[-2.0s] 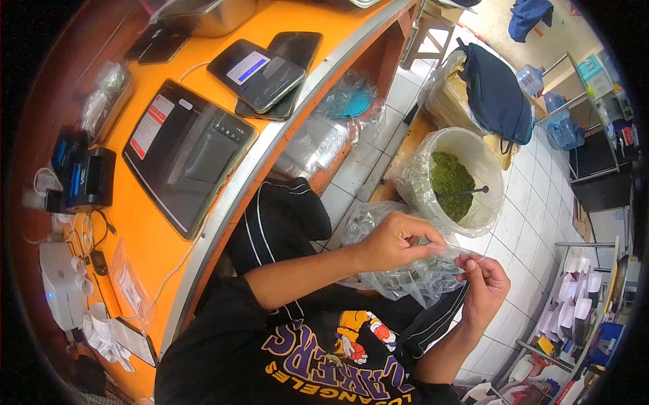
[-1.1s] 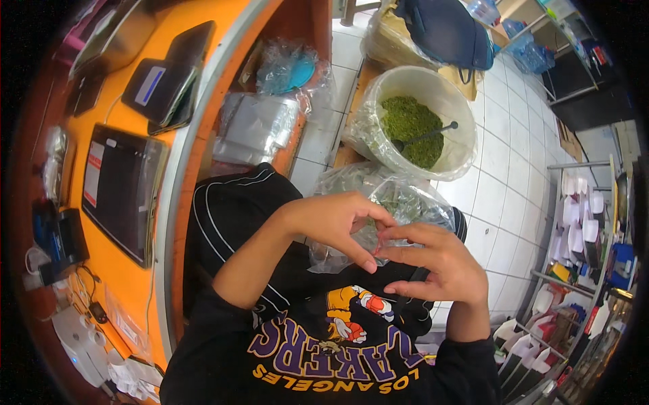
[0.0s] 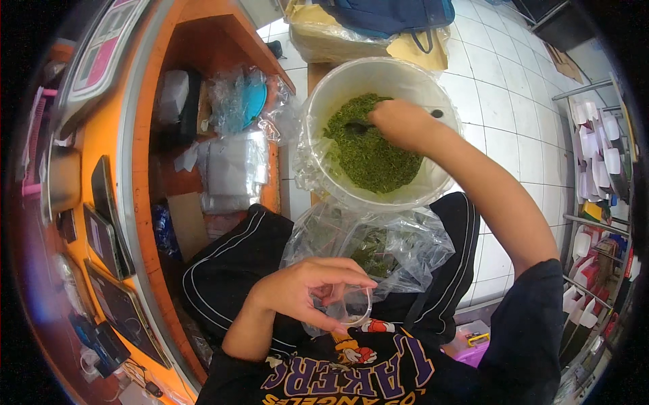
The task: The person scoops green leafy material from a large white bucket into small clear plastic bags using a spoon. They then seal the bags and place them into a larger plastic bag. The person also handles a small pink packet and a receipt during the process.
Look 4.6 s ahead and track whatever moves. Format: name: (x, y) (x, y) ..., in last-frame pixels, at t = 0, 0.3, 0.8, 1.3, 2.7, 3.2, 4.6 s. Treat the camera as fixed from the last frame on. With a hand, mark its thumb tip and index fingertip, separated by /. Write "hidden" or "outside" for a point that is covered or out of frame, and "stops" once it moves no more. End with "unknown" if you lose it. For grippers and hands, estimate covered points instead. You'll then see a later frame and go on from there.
black long-handled spoon: (391, 120) (400, 149) (373, 150) (392, 111) (529, 161) (426, 105) (385, 177)
small clear zip bag: (350, 304) (353, 299) (345, 291) (323, 198) (374, 136) (321, 127) (298, 244)
left hand: (343, 329)/(378, 285) (346, 323)/(377, 279) (342, 322)/(369, 272) (345, 222)/(325, 164) (409, 153)/(379, 110) (358, 134)/(327, 99) (259, 264)/(263, 253)
right hand: (386, 127)/(385, 129) (390, 166)/(388, 167) (376, 153)/(378, 157) (404, 115)/(402, 121) (449, 180)/(446, 168) (423, 106)/(416, 87) (351, 216)/(342, 206)

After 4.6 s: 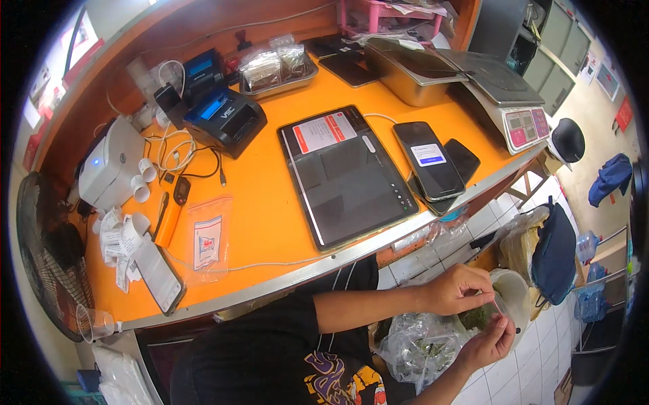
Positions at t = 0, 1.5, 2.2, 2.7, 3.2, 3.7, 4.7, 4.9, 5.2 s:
small clear zip bag: (485, 312) (423, 349) hidden hidden hidden hidden hidden hidden hidden
small clear zip bag: hidden hidden (453, 338) (451, 352) (459, 349) (453, 362) (445, 367) (438, 362) (473, 364)
left hand: (489, 302)/(488, 300) (413, 318)/(410, 306) (480, 324)/(489, 312) (443, 347)/(436, 347) (451, 341)/(445, 343) (462, 358)/(455, 360) (437, 363)/(432, 356) (430, 357)/(423, 350) (449, 376)/(477, 352)
right hand: (504, 323)/(499, 318) (431, 356)/(433, 351) (456, 341)/(457, 337) (466, 355)/(465, 355) (478, 353)/(482, 350) (452, 359)/(461, 354) (440, 374)/(447, 371) (429, 380)/(437, 373) (468, 372)/(477, 375)

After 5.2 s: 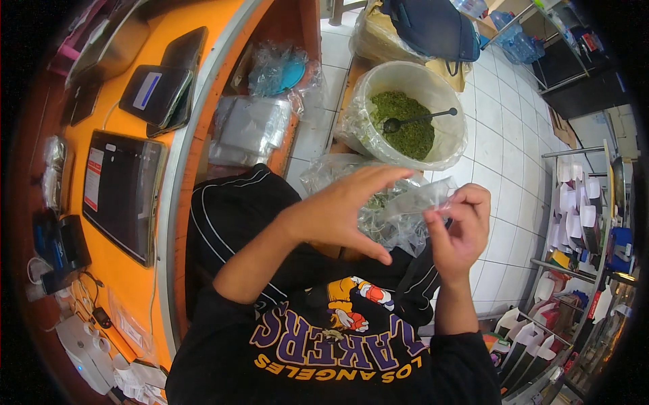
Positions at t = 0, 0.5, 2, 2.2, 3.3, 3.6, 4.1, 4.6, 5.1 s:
black long-handled spoon: (420, 118) (420, 118) (413, 131) (418, 143) (410, 119) (422, 111) (435, 106) (459, 110) (480, 97)
small clear zip bag: (421, 199) (400, 188) (402, 284) (400, 292) (378, 190) (369, 139) (391, 107) (404, 105) (401, 94)
left hand: (403, 237)/(411, 185) (391, 194)/(396, 186) (399, 305)/(421, 285) (394, 309)/(418, 288) (377, 225)/(400, 173) (378, 168)/(383, 119) (399, 120)/(392, 88) (412, 117)/(406, 86) (419, 107)/(403, 73)
right hand: (425, 212)/(439, 208) (432, 195)/(434, 189) (418, 133)/(417, 134) (417, 145)/(416, 145) (417, 119)/(415, 125) (427, 114)/(425, 120) (442, 113)/(441, 118) (453, 113)/(455, 111) (487, 110)/(484, 104)

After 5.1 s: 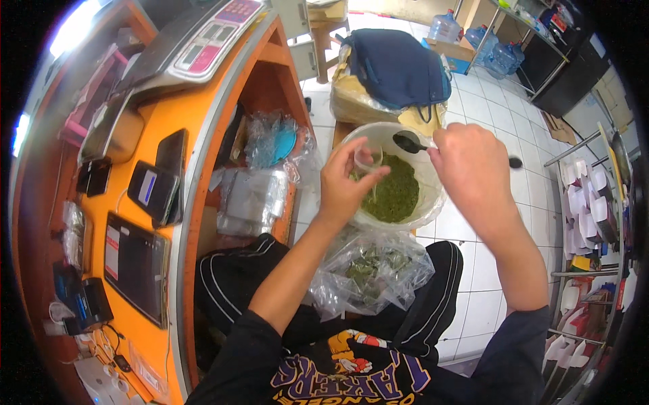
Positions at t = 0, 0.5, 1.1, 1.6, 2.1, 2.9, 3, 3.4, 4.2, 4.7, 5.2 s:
black long-handled spoon: (438, 151) (396, 181) stops
small clear zip bag: (367, 164) (358, 174) (368, 255) (359, 291) (371, 291) hidden hidden hidden hidden hidden hidden
large clear plastic bag of filled packets: (370, 271) (370, 271) (370, 271) (370, 271) (370, 271) (370, 263) (370, 263) (374, 286) (362, 269) stops
left hand: (385, 172)/(366, 142) (379, 179)/(369, 150) (348, 232)/(362, 237) (358, 279)/(354, 272) (345, 282)/(356, 282) (312, 290)/(309, 287) (311, 287)/(308, 284) (306, 299)/(303, 295) outside outside (384, 352)/(388, 330)
right hand: (450, 161)/(447, 155) (359, 197)/(356, 172) (390, 230)/(384, 234) (369, 280)/(371, 273) (389, 287)/(389, 280) (437, 268)/(444, 231) (450, 262)/(448, 237) (451, 312)/(457, 289) (338, 360)/(333, 348) (322, 366)/(316, 360) (318, 300)/(291, 310)

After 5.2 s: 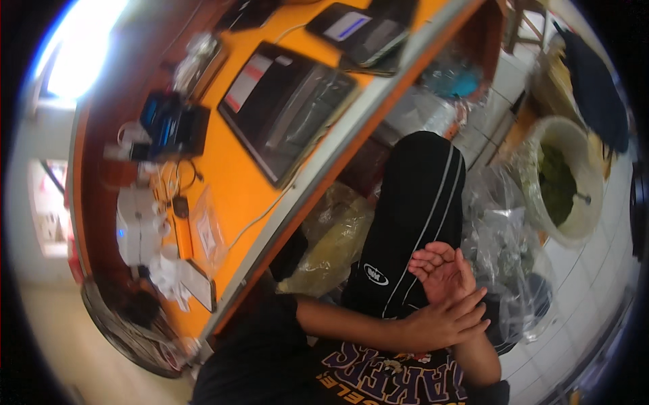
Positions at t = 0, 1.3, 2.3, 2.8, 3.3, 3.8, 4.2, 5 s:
left hand: (462, 342)/(484, 323) (390, 178)/(392, 183) (382, 175)/(379, 177) (386, 172)/(382, 174) (385, 170)/(381, 170) (392, 180)/(380, 174) (392, 176)/(382, 172) (384, 156)/(379, 154)
right hand: (460, 252)/(426, 245) (427, 288)/(421, 305) (430, 291)/(421, 306) stops

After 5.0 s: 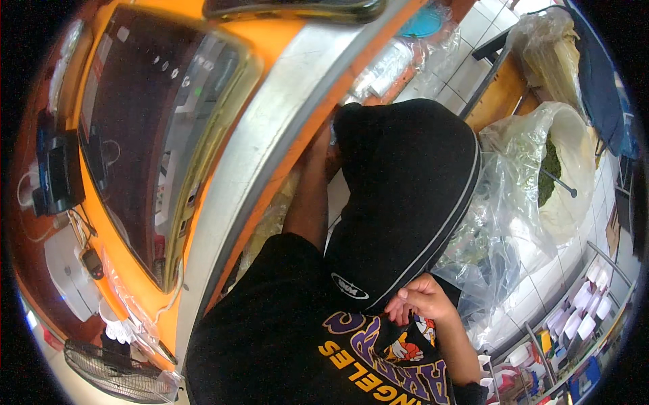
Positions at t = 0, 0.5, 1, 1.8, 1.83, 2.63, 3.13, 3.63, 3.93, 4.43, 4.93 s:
pinkish pack of small zip bags: hidden (316, 112) (312, 115) (313, 124) (312, 124) hidden hidden hidden hidden (305, 130) (395, 327)
left hand: (319, 110)/(312, 106) (312, 106)/(307, 108) (305, 105)/(298, 107) (330, 130)/(327, 132) (330, 130)/(327, 131) (320, 132)/(316, 130) (322, 139)/(319, 135) (323, 140)/(321, 135) (326, 125)/(327, 121) (298, 123)/(305, 114) (362, 326)/(402, 292)
right hand: (399, 292)/(388, 309) (396, 291)/(384, 308) (397, 291)/(384, 308) (399, 290)/(386, 309) (399, 290)/(387, 309) (397, 281)/(382, 295) (398, 269)/(383, 289) (400, 266)/(384, 284) (402, 268)/(385, 280) (396, 271)/(381, 276) (411, 338)/(421, 313)

